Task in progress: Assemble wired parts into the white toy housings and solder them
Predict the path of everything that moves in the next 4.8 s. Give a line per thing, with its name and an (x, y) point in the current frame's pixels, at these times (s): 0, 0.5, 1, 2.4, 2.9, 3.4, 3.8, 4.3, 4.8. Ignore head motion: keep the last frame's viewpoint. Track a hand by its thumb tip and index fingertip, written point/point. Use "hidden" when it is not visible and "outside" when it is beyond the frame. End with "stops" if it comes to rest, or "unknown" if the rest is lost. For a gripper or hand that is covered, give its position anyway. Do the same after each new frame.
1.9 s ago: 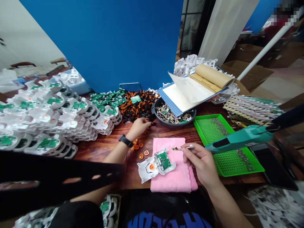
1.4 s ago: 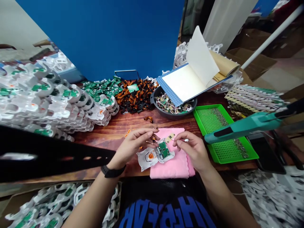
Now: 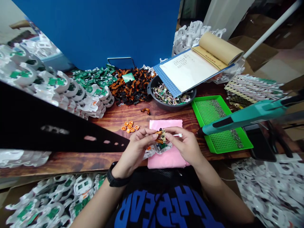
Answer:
white toy housing with green board: (158, 149) (158, 149) (158, 149) (158, 149) (158, 149) (158, 149) (158, 149) (156, 141) (163, 135)
small wired circuit board: (162, 136) (161, 138) (160, 134) (135, 130) (137, 128) (145, 135) (148, 144) (181, 121) (163, 140)
black and orange plastic part: (159, 134) (159, 135) (157, 133) (134, 134) (135, 131) (142, 138) (145, 148) (177, 125) (161, 144)
left hand: (160, 136)/(158, 134) (162, 139)/(161, 134) (159, 136)/(157, 133) (134, 132)/(134, 128) (134, 130)/(132, 126) (143, 135)/(143, 132) (152, 143)/(153, 147) (152, 152)/(155, 132) (164, 151)/(155, 130)

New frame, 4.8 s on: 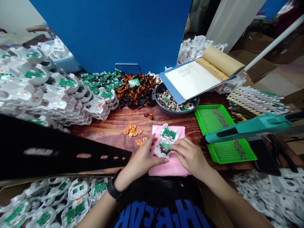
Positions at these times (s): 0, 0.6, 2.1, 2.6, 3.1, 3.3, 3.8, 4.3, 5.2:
white toy housing with green board: (167, 141) (167, 142) (167, 137) (169, 138) (170, 139) (169, 139) (171, 139) (172, 140) (175, 142)
left hand: (167, 158)/(158, 135) (161, 145)/(163, 145) (161, 143)/(161, 143) (163, 147)/(163, 146) (164, 147)/(165, 146) (163, 147)/(165, 146) (162, 147)/(164, 146) (168, 143)/(165, 130) (171, 151)/(173, 133)
right hand: (174, 150)/(170, 150) (172, 148)/(173, 145) (173, 144)/(178, 135) (173, 138)/(170, 136) (174, 139)/(170, 138) (173, 138)/(169, 138) (176, 141)/(187, 124) (174, 143)/(180, 127) (223, 146)/(238, 144)

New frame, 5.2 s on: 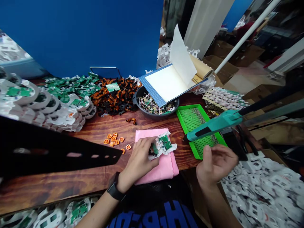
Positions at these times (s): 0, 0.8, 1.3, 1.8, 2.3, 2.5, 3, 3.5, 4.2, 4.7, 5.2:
teal electric screwdriver: (214, 126) (215, 84) (208, 85) (208, 86) (205, 85) (207, 86) (213, 99) (190, 111) (188, 112) (182, 115) (219, 88)
right hand: (201, 145)/(213, 141) (204, 83)/(216, 82) (198, 85)/(208, 83) (198, 86)/(212, 82) (197, 84)/(213, 82) (198, 85)/(212, 82) (200, 96)/(210, 93) (176, 111)/(186, 104) (174, 113)/(182, 106) (167, 120)/(174, 114) (209, 85)/(222, 82)

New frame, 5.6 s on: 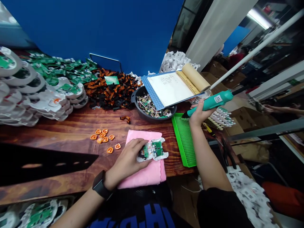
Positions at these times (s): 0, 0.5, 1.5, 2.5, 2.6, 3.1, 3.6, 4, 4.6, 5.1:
white toy housing with green board: (152, 151) (152, 150) (152, 150) (152, 150) (152, 150) (153, 150) (153, 150) (153, 151) (159, 149) (163, 148)
teal electric screwdriver: (210, 103) (208, 103) (206, 103) (203, 106) (203, 105) (226, 115) (204, 133) (205, 135) (216, 139) (218, 141)
left hand: (149, 159)/(150, 142) (149, 158)/(150, 142) (151, 159)/(151, 144) (150, 159)/(150, 143) (150, 159)/(150, 143) (150, 159)/(150, 144) (150, 159)/(150, 143) (151, 159)/(151, 143) (160, 156)/(160, 154) (161, 150)/(160, 153)
right hand: (203, 100)/(211, 101) (200, 100)/(209, 101) (192, 101)/(194, 101) (192, 107)/(198, 105) (192, 107)/(199, 104) (212, 113)/(210, 111) (186, 133)/(187, 130) (187, 136)/(187, 132) (197, 137)/(197, 133) (199, 138)/(199, 134)

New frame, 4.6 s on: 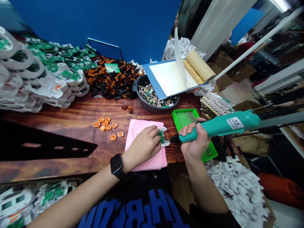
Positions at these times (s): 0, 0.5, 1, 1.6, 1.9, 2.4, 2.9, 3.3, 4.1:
white toy housing with green board: (160, 137) (163, 137) (163, 137) (163, 138) (156, 138) (153, 139) stops
teal electric screwdriver: (218, 126) (219, 128) (210, 127) (208, 128) (203, 130) (222, 121) (216, 98) (214, 98) (210, 97)
left hand: (161, 144)/(161, 142) (162, 139)/(161, 142) (163, 139)/(161, 142) (162, 138)/(161, 143) (157, 143)/(159, 131) (152, 149)/(150, 132) stops
right hand: (199, 124)/(198, 121) (200, 125)/(200, 122) (189, 126)/(190, 123) (186, 127)/(188, 123) (177, 130)/(180, 125) (198, 121)/(199, 115) (202, 97)/(204, 97) (200, 97)/(202, 97) (197, 95)/(204, 96)

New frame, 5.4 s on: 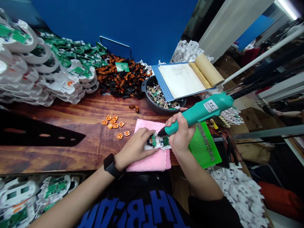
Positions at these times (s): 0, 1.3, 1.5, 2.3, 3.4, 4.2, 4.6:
teal electric screwdriver: (199, 113) (239, 109) (234, 104) (223, 105) (200, 128) (249, 108) (226, 106)
right hand: (179, 113)/(182, 109) (214, 108)/(210, 104) (219, 101)/(221, 102) (211, 102)/(212, 104) (176, 127)/(180, 123) (227, 104)/(226, 104) (212, 103)/(214, 104)

